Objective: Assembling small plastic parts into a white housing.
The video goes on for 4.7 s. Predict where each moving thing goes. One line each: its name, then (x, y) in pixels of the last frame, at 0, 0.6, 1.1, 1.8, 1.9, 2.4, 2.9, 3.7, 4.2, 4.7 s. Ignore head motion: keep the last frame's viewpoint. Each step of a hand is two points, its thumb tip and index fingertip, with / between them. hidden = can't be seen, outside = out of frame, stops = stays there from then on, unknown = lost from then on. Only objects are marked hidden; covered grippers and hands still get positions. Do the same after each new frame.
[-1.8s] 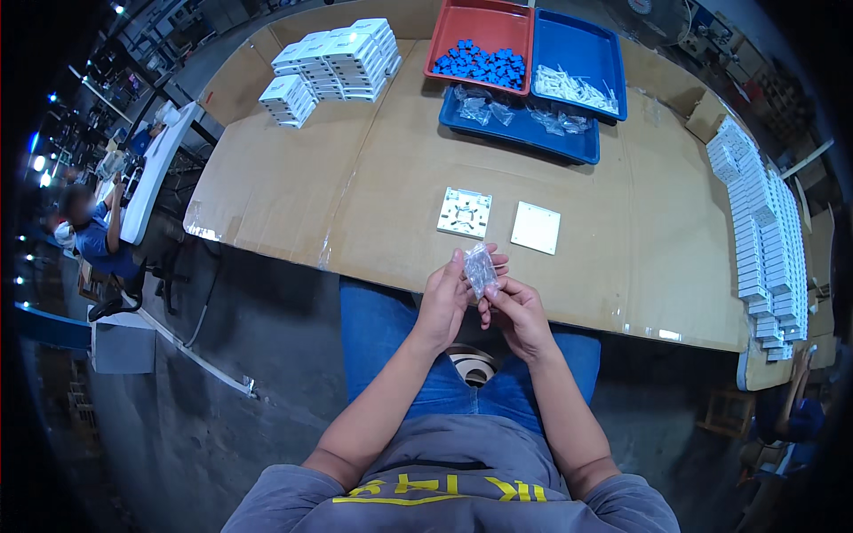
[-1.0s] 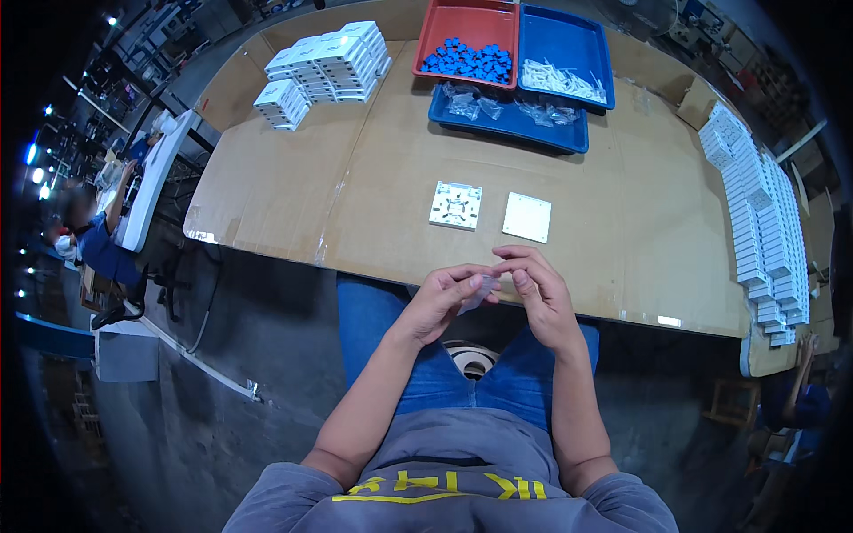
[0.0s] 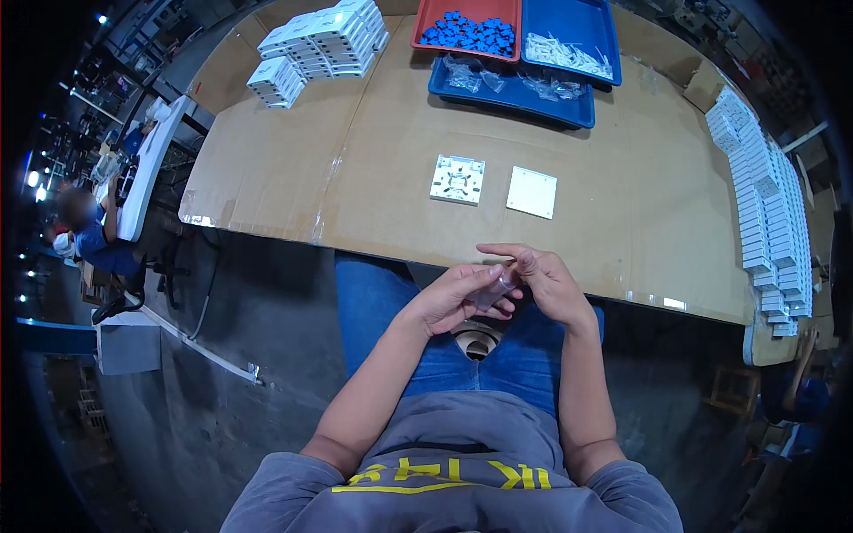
small clear plastic bag: (489, 292) (497, 267) (466, 221) (469, 224) (469, 223) (468, 228) (517, 189) (537, 193) (524, 215) (504, 223)
white plastic pin: hidden hidden hidden hidden hidden (583, 29) (550, 152) (550, 167) hidden hidden
left hand: (494, 265)/(514, 280) (499, 239)/(520, 257) (457, 200)/(489, 211) (461, 202)/(490, 219) (460, 204)/(488, 220) (456, 207)/(487, 220) (512, 157)/(539, 176) (537, 170)/(559, 191) (522, 196)/(543, 212) (492, 197)/(521, 211)
right hand: (517, 254)/(486, 255) (537, 221)/(519, 235) (591, 81)/(591, 82) (577, 67)/(575, 66) (576, 66)/(577, 66) (583, 26)/(577, 21) (558, 148)/(557, 143) (542, 169)/(535, 190) (545, 171)/(533, 189) (571, 66)/(569, 62)

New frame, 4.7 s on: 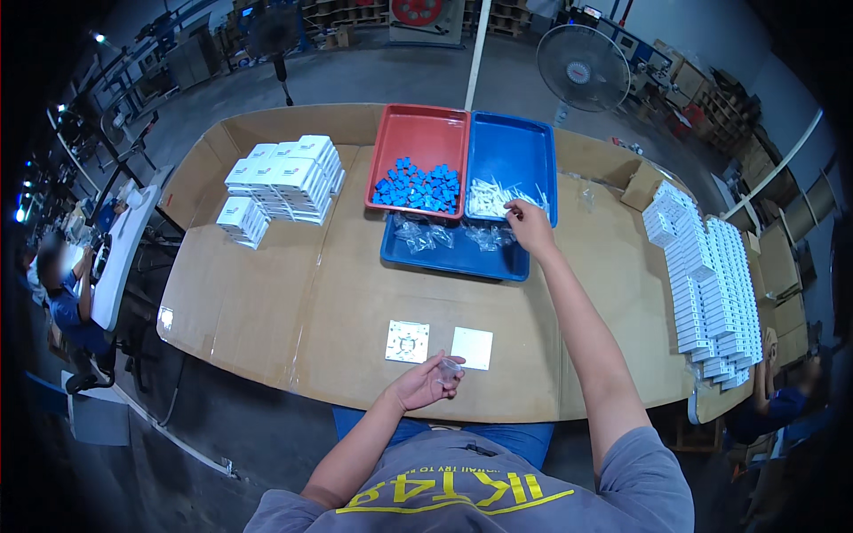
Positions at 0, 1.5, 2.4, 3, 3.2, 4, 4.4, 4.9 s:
white plastic pin: hidden (484, 350) (458, 356) hidden hidden hidden hidden hidden
right hand: (509, 213)/(507, 206) (493, 349)/(491, 343) (466, 362)/(460, 365) (452, 355)/(448, 361) (455, 355)/(450, 360) (498, 227)/(494, 226) (485, 197)/(476, 190) (492, 199)/(488, 196)

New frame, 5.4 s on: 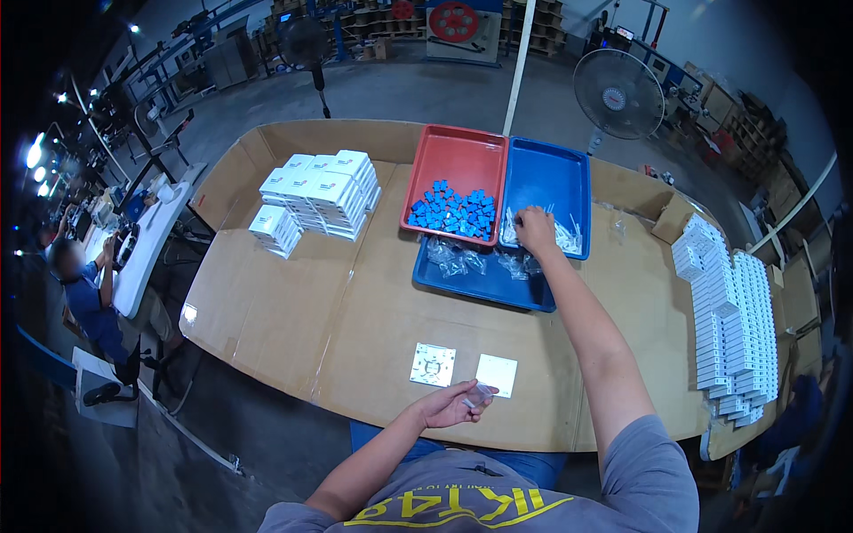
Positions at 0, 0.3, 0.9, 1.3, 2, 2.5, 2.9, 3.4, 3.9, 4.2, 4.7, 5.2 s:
white plastic pin: hidden hidden (528, 224) (504, 355) (494, 382) (483, 378) (483, 379) hidden hidden hidden hidden hidden
left hand: (473, 381)/(496, 392) (473, 379)/(496, 392) (473, 383)/(495, 393) (471, 372)/(496, 383) (474, 377)/(492, 388) (473, 380)/(489, 390) (471, 380)/(484, 393) (476, 399)/(497, 392) (468, 370)/(501, 381) (467, 367)/(502, 381) (475, 386)/(491, 395) (464, 384)/(486, 389)
right hand: (519, 225)/(519, 222) (521, 224)/(521, 221) (535, 214)/(529, 213) (510, 345)/(509, 341) (492, 386)/(488, 380) (485, 387)/(481, 393) (474, 390)/(473, 396) (486, 388)/(480, 392) (489, 380)/(481, 383) (490, 380)/(482, 383) (482, 388)/(475, 400) (523, 299)/(521, 294)

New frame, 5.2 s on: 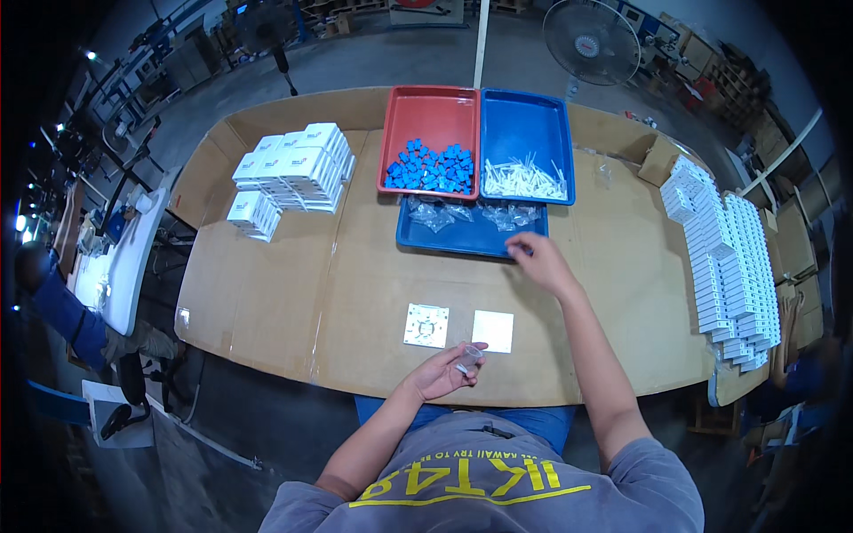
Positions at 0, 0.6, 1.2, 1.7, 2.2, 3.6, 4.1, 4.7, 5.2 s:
small clear plastic bag: (468, 360) (473, 357) (474, 359) (480, 355) (477, 354) (488, 344) (482, 353) (478, 360) (476, 358)
white plastic pin: hidden hidden (537, 176) (506, 332) (499, 333) hidden hidden hidden hidden
left hand: (462, 344)/(485, 347) (464, 339)/(489, 342) (465, 343)/(491, 346) (471, 339)/(497, 345) (469, 338)/(494, 344) (479, 336)/(503, 336) (477, 337)/(499, 338) (469, 341)/(493, 346) (467, 341)/(491, 347)
right hand: (513, 250)/(509, 246) (508, 195)/(505, 191) (546, 170)/(540, 170) (511, 327)/(508, 323) (492, 331)/(490, 325) (493, 333)/(486, 335) (485, 335)/(477, 347) (495, 300)/(489, 300) (545, 171)/(543, 168)

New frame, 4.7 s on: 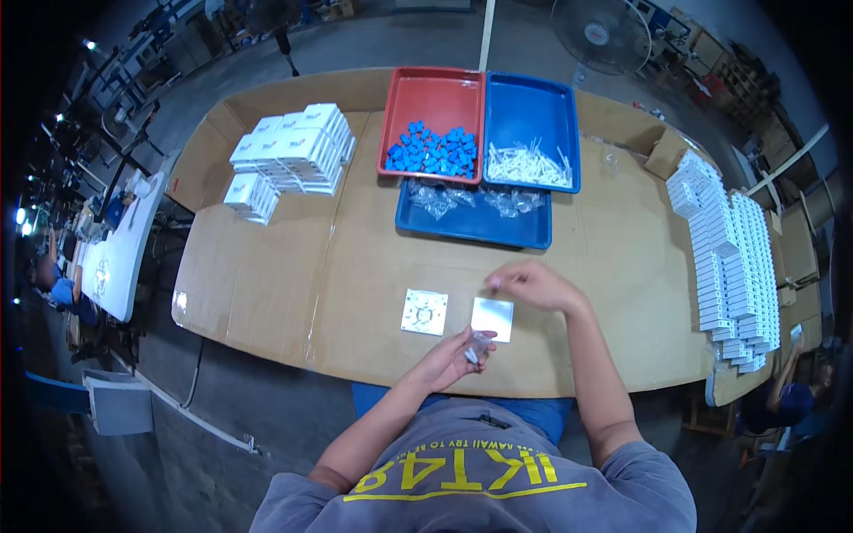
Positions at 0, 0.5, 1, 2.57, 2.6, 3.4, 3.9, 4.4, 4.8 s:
small clear plastic bag: (477, 348) (475, 345) (476, 346) (474, 347) (475, 347) (467, 308) (474, 294) (503, 311) (522, 308)
left hand: (468, 328)/(493, 334) (466, 327)/(491, 334) (468, 328)/(492, 334) (465, 328)/(494, 333) (465, 328)/(494, 334) (459, 290)/(479, 296) (471, 294)/(485, 296) (497, 305)/(499, 298) (511, 297)/(511, 292)
right hand: (496, 286)/(489, 287) (550, 157)/(548, 153) (549, 162)/(549, 161) (517, 323)/(513, 320) (517, 321)/(513, 318) (477, 299)/(475, 296) (490, 294)/(490, 289) (514, 311)/(520, 294) (532, 306)/(532, 296)

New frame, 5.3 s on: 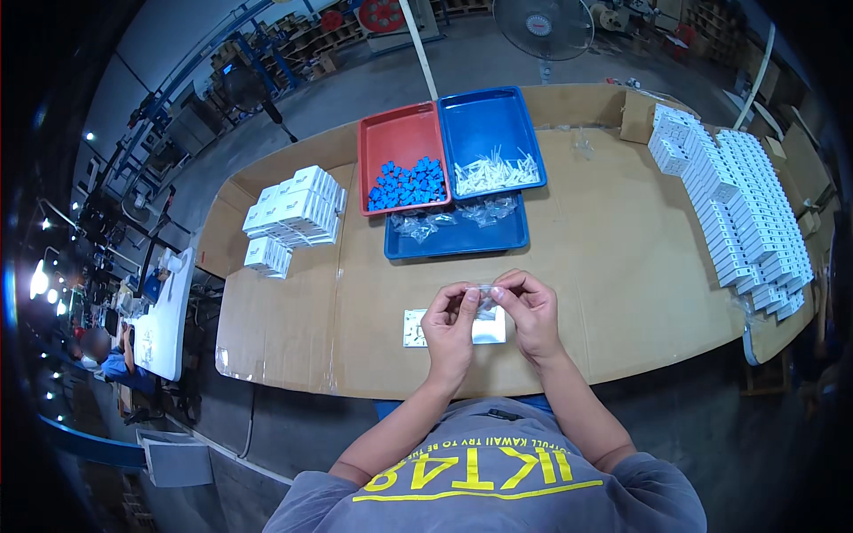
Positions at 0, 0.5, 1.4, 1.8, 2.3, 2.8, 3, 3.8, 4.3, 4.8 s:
small clear plastic bag: (485, 300) (454, 316) (476, 312) (481, 320) (481, 320) (465, 332) (457, 335) (442, 329) stops
left hand: (475, 294)/(476, 290) (444, 305)/(443, 299) (458, 306)/(471, 309) (469, 312)/(471, 315) (467, 328)/(470, 325) (451, 338)/(445, 322) (448, 343)/(445, 324) (434, 336)/(429, 316) (437, 333)/(433, 318) (436, 336)/(434, 323)
right hand: (493, 295)/(493, 289) (454, 303)/(454, 298) (488, 313)/(479, 306) (488, 318)/(483, 290) (475, 326)/(473, 301) (456, 341)/(454, 318) (456, 343)/(455, 325) (454, 328)/(455, 315) (446, 328)/(447, 310) (444, 333)/(443, 315)

